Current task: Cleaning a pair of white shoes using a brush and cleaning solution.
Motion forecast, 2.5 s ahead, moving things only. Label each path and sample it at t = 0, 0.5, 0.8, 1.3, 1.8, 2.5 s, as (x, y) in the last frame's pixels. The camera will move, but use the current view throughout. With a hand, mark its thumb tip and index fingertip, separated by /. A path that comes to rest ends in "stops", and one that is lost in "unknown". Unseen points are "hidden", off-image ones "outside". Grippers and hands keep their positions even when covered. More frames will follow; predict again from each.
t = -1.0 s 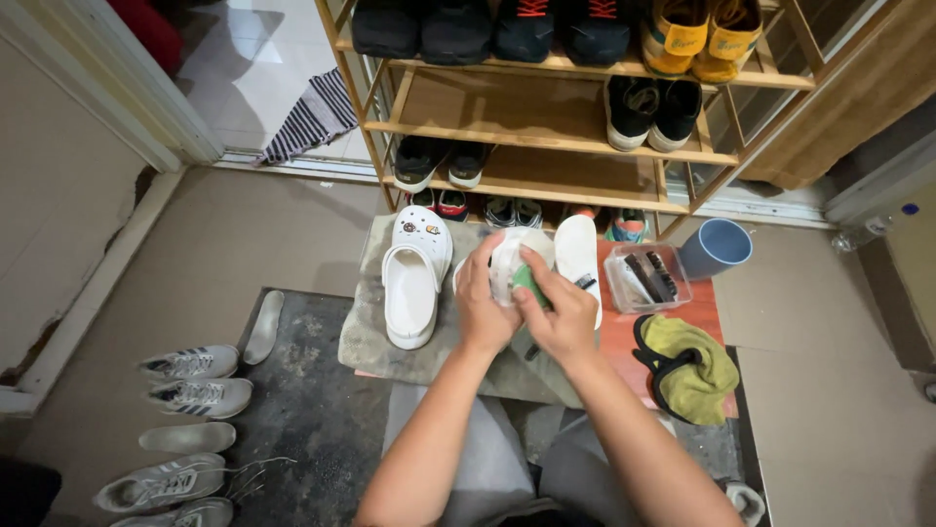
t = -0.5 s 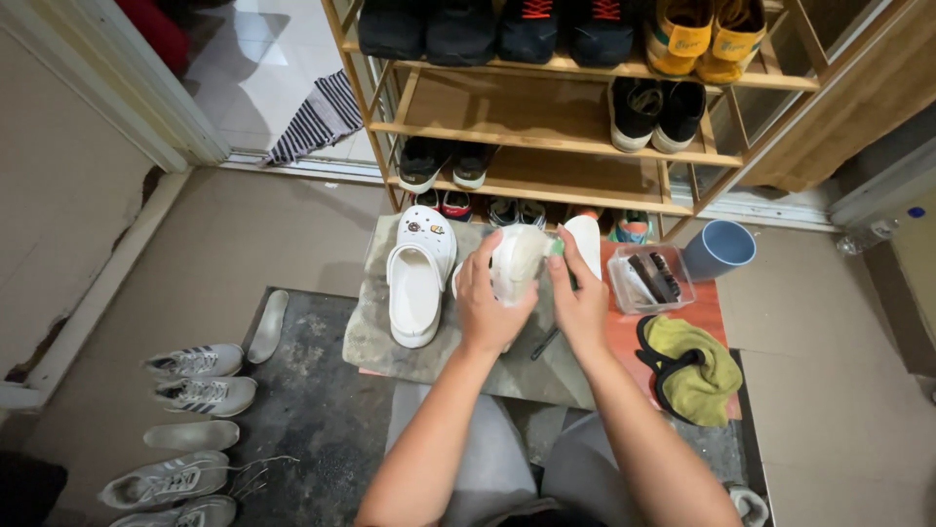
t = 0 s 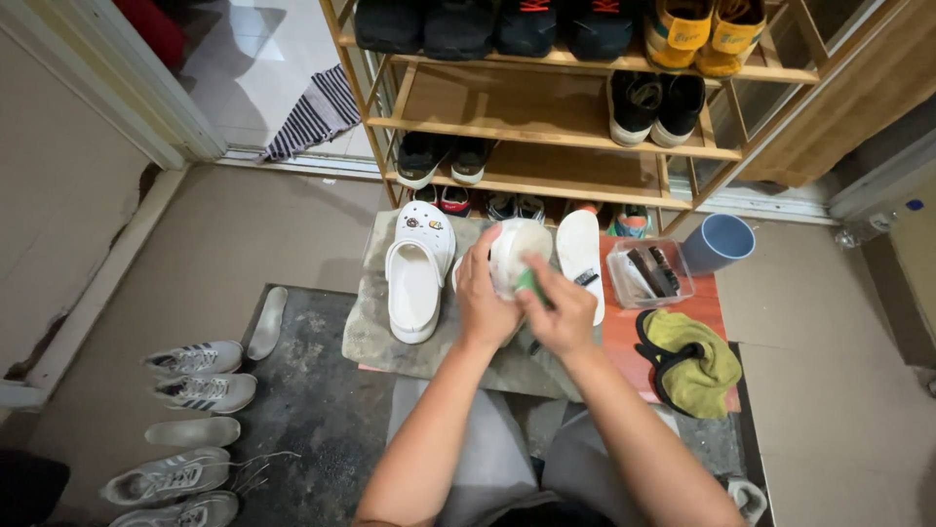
green cleaning brush: (529, 283) (541, 263) (548, 259) (530, 280) (539, 261) (554, 263)
left hand: (529, 284)/(495, 227) (531, 282)/(496, 225) (528, 287)/(495, 225) (526, 291)/(492, 223) (525, 293)/(494, 219) (526, 281)/(481, 208)
right hand: (518, 291)/(528, 259) (535, 271)/(546, 239) (541, 265)/(552, 239) (524, 291)/(532, 261) (536, 270)/(549, 240) (554, 271)/(567, 236)

